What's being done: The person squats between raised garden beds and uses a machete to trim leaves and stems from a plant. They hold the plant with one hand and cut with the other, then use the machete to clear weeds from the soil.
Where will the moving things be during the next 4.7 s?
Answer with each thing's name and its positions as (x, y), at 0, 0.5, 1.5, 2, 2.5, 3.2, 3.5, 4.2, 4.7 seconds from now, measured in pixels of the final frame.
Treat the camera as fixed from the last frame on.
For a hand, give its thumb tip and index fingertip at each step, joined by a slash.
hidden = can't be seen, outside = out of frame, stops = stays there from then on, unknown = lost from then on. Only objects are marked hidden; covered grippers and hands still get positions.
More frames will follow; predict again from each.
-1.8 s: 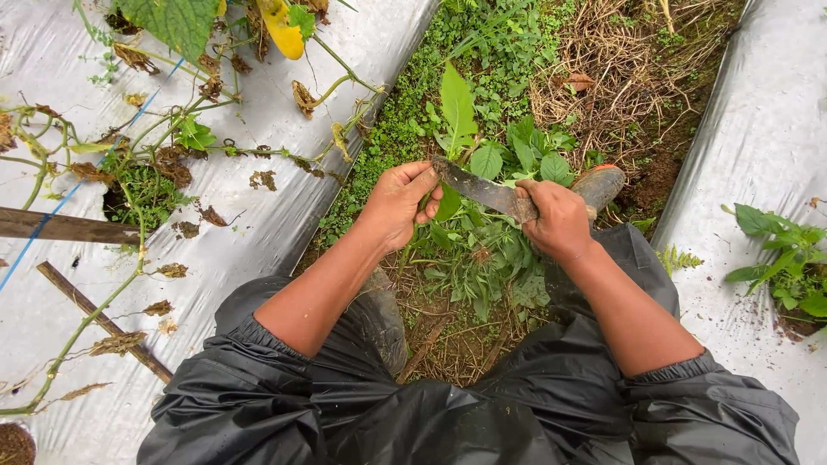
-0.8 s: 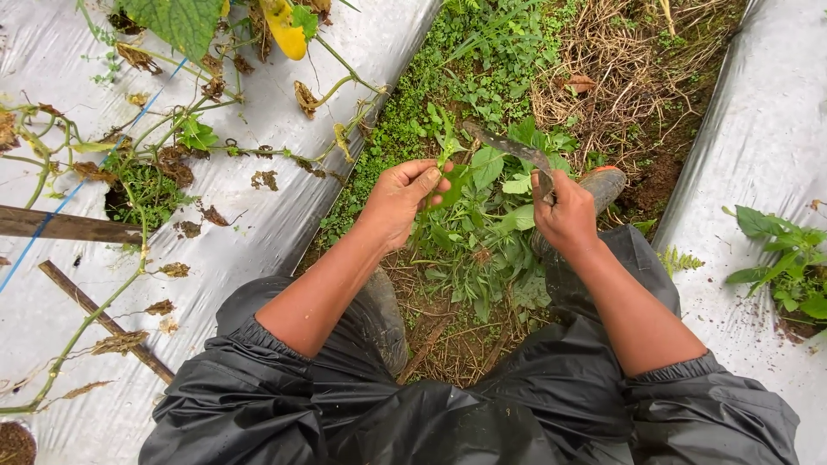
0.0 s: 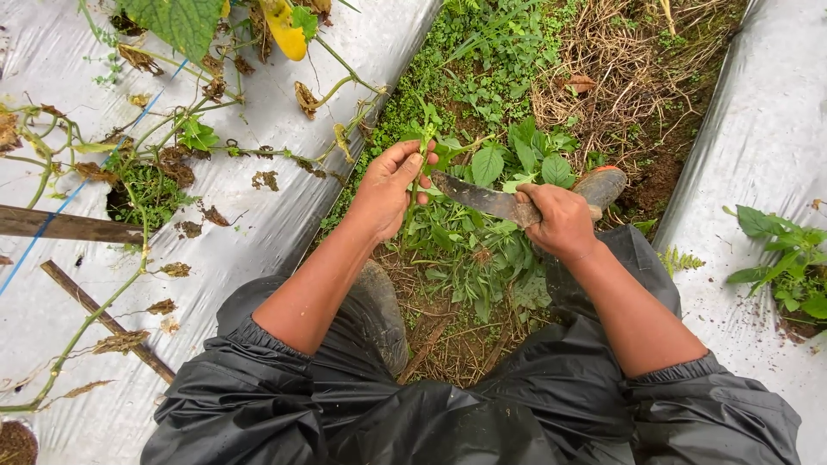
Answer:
curved machete with wooden handle: (517, 209) (517, 215) (547, 169) (553, 174) (545, 177) (545, 154) (536, 160) (473, 196) (541, 187)
leafy green plant stem: (417, 178) (422, 191) (418, 187) (425, 166) (424, 157) (491, 201) (488, 203) (459, 208) (431, 182)
left hand: (418, 157)/(431, 145) (423, 165)/(435, 153) (420, 160)/(437, 162) (424, 159)/(428, 152) (425, 154)/(429, 141) (477, 234)/(487, 232) (464, 209)/(461, 199) (455, 179)/(457, 169) (444, 172)/(445, 160)
right hand: (518, 197)/(518, 189) (528, 197)/(519, 185) (554, 172)/(554, 166) (535, 177)/(530, 178) (517, 183)/(504, 185) (498, 175)/(498, 183) (486, 186)/(492, 198) (449, 224)/(463, 244) (508, 186)/(497, 186)

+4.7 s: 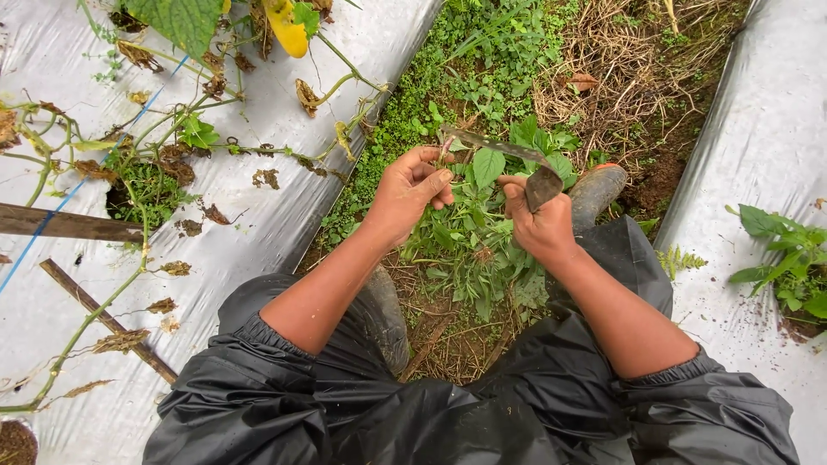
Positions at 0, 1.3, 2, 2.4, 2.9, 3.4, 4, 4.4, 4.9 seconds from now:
curved machete with wooden handle: (544, 186) (543, 216) (534, 226) (530, 222) (522, 207) (524, 217) (522, 217) (516, 209) (557, 205)
leafy green plant stem: (434, 181) (460, 199) (459, 202) (458, 202) (460, 201) (453, 200) (457, 201) (457, 200) (440, 172)
left hand: (447, 171)/(448, 159) (463, 185)/(471, 195) (461, 200)/(464, 211) (460, 197)/(465, 212) (464, 195)/(474, 203) (456, 191)/(462, 205) (463, 194)/(469, 205) (462, 196)/(468, 209) (449, 177)/(452, 163)
right hand: (511, 185)/(500, 185) (534, 205)/(541, 216) (525, 213)/(523, 210) (523, 211)/(522, 206) (523, 207)/(524, 208) (523, 213)/(521, 206) (520, 195)/(526, 202) (517, 200)/(527, 207) (526, 195)/(510, 207)

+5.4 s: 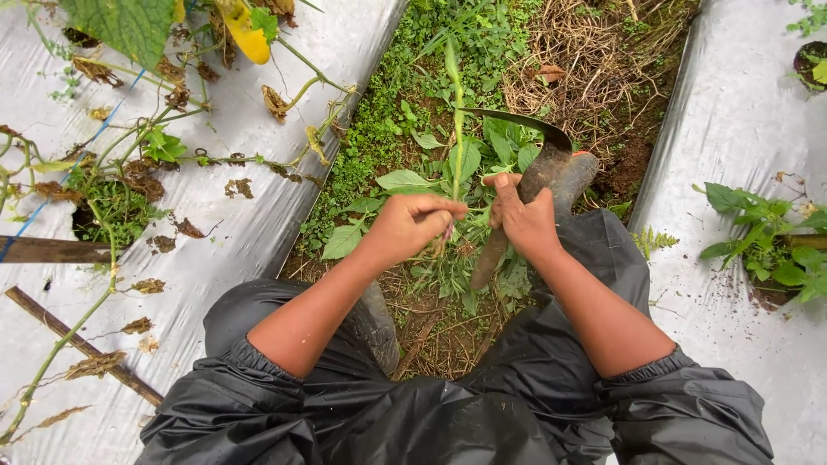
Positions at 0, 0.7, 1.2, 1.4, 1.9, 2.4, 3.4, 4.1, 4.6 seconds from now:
curved machete with wooden handle: (543, 168) (524, 179) (497, 199) (517, 197) (497, 202) (510, 174) (493, 205) (513, 187) (494, 204)
leafy green plant stem: (457, 161) (466, 189) (426, 185) (414, 211) (413, 207) (426, 196) (412, 209) (420, 201) (415, 203)
left hand: (446, 219)/(464, 212) (442, 190)/(442, 184) (425, 177)/(428, 169) (423, 177)/(422, 173) (419, 175)/(426, 184) (430, 178)/(439, 173) (422, 181)/(426, 185) (427, 184)/(438, 178) (423, 178)/(431, 184)
right hand: (503, 172)/(484, 181) (468, 204)/(469, 208) (459, 213)/(457, 220) (479, 196)/(475, 207) (483, 203)/(501, 209) (497, 176)/(506, 195) (498, 205)/(491, 197) (498, 185)/(499, 194) (501, 204)/(492, 194)

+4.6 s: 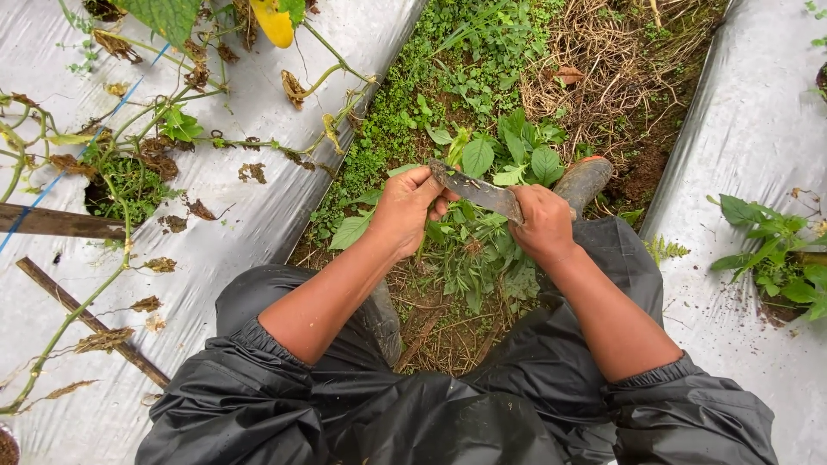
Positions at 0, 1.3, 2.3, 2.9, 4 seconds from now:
right hand: (517, 204)/(509, 194) (510, 196)/(506, 192) (512, 203)/(504, 193) (507, 190)/(513, 198) (507, 193)/(512, 200)

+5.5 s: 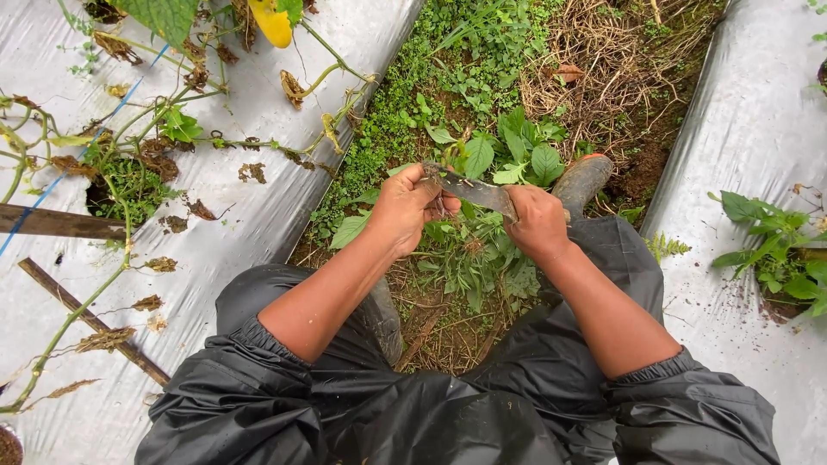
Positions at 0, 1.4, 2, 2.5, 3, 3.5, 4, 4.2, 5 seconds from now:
curved machete with wooden handle: (504, 201) (501, 198) (551, 170) (591, 159) (440, 222) (443, 191) (453, 158) (430, 174) (428, 161)
left hand: (441, 180)/(444, 175) (437, 180)/(418, 166) (444, 187)/(433, 171) (441, 240)/(446, 212) (353, 234)/(353, 206) (359, 208)/(357, 189) (365, 191)/(362, 178) (355, 177)/(353, 168) (356, 194)/(352, 184)
right hand: (506, 198)/(504, 193) (505, 201)/(505, 196) (530, 161)/(520, 179) (566, 151)/(541, 174) (417, 239)/(430, 254) (423, 214)/(427, 221) (430, 172)/(433, 179) (423, 193)/(428, 195) (423, 181)/(424, 184)

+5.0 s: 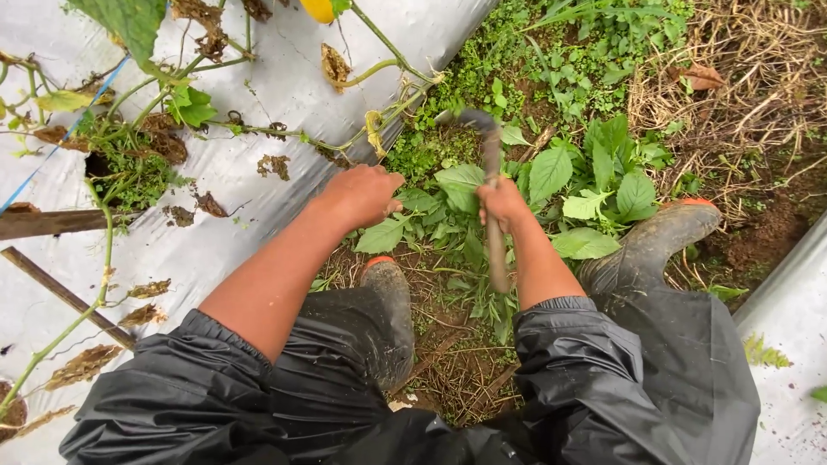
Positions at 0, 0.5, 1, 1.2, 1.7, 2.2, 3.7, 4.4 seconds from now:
curved machete with wooden handle: (491, 165) (478, 177) (479, 186) (504, 174) (498, 172) (495, 165) (453, 194) (425, 227)
left hand: (399, 210)/(396, 192) (399, 215)/(395, 195) (393, 212)/(391, 193) (394, 213)/(390, 194) (390, 212)/(388, 192) (385, 212)/(381, 192) (388, 234)/(377, 237) (380, 240)/(357, 240)
right hand: (480, 189)/(480, 191) (470, 199)/(472, 197) (474, 208)/(474, 205) (491, 199)/(493, 196) (490, 195)/(493, 191) (481, 187)/(481, 186) (453, 219)/(455, 218) (432, 255)/(438, 246)

